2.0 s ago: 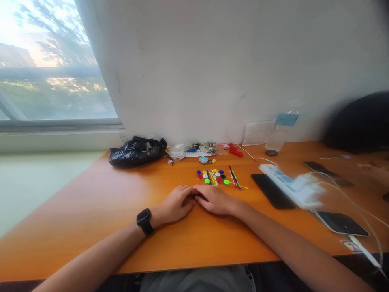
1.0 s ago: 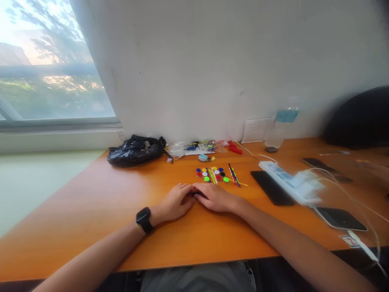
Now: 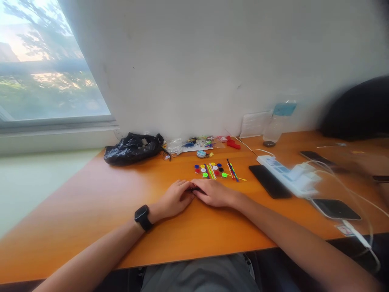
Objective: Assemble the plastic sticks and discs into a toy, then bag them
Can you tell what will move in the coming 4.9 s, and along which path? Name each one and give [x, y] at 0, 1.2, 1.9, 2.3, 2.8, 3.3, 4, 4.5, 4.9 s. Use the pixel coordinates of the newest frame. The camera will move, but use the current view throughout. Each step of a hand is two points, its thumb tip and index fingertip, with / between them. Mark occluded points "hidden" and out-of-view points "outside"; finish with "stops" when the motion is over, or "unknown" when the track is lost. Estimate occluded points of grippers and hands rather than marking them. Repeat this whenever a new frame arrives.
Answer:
right hand: [196, 192]/[192, 192] [196, 188]/[191, 191] [195, 189]/[187, 187] stops

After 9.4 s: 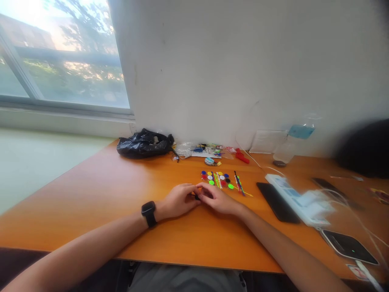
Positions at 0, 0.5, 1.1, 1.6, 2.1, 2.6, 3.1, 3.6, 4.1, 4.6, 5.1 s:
left hand: [199, 202]/[200, 199] [199, 203]/[201, 200] [197, 204]/[200, 202] [200, 203]/[203, 198] [201, 201]/[200, 197] [200, 199]/[200, 195] [200, 199]/[200, 194] [195, 196]/[197, 194] stops

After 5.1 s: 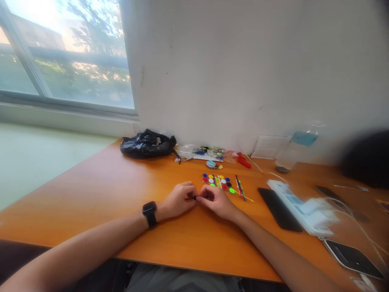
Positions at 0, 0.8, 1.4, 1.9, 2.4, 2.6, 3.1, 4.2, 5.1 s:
black plastic stick with disc: [195, 197] [198, 205] [198, 206] [198, 206] [196, 204] [196, 204] [196, 205] [195, 201] [188, 189]
left hand: [196, 200]/[195, 200] [206, 211]/[201, 206] [207, 213]/[203, 207] [206, 213]/[202, 209] [205, 211]/[201, 207] [205, 211]/[202, 208] [205, 211]/[201, 208] [197, 204]/[200, 203] [184, 188]/[194, 183]
right hand: [196, 198]/[201, 200] [199, 204]/[195, 194] [202, 207]/[195, 195] [202, 209]/[195, 194] [201, 206]/[196, 197] [200, 207]/[195, 198] [200, 208]/[194, 196] [197, 201]/[192, 195] [208, 185]/[205, 177]

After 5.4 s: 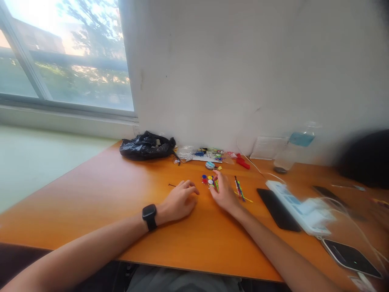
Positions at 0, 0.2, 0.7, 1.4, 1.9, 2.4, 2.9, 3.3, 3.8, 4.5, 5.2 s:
green plastic stick: [217, 184] [217, 184] [217, 184] [217, 184] [215, 185] [215, 180] [220, 177] [214, 174] [208, 186] [209, 188] [203, 201]
green plastic disc: [212, 187] [212, 187] [212, 187] [212, 187] [212, 187] [212, 187] [212, 187] [212, 187] [212, 187] [211, 188] [203, 193]
right hand: [212, 184]/[212, 172] [212, 188]/[209, 177] [209, 186]/[214, 181] [219, 184]/[218, 188] [218, 180]/[216, 183] [213, 179]/[214, 181] [221, 176]/[218, 179] [212, 178]/[213, 182] [209, 189]/[208, 186] [211, 189]/[210, 186] [204, 201]/[198, 190]

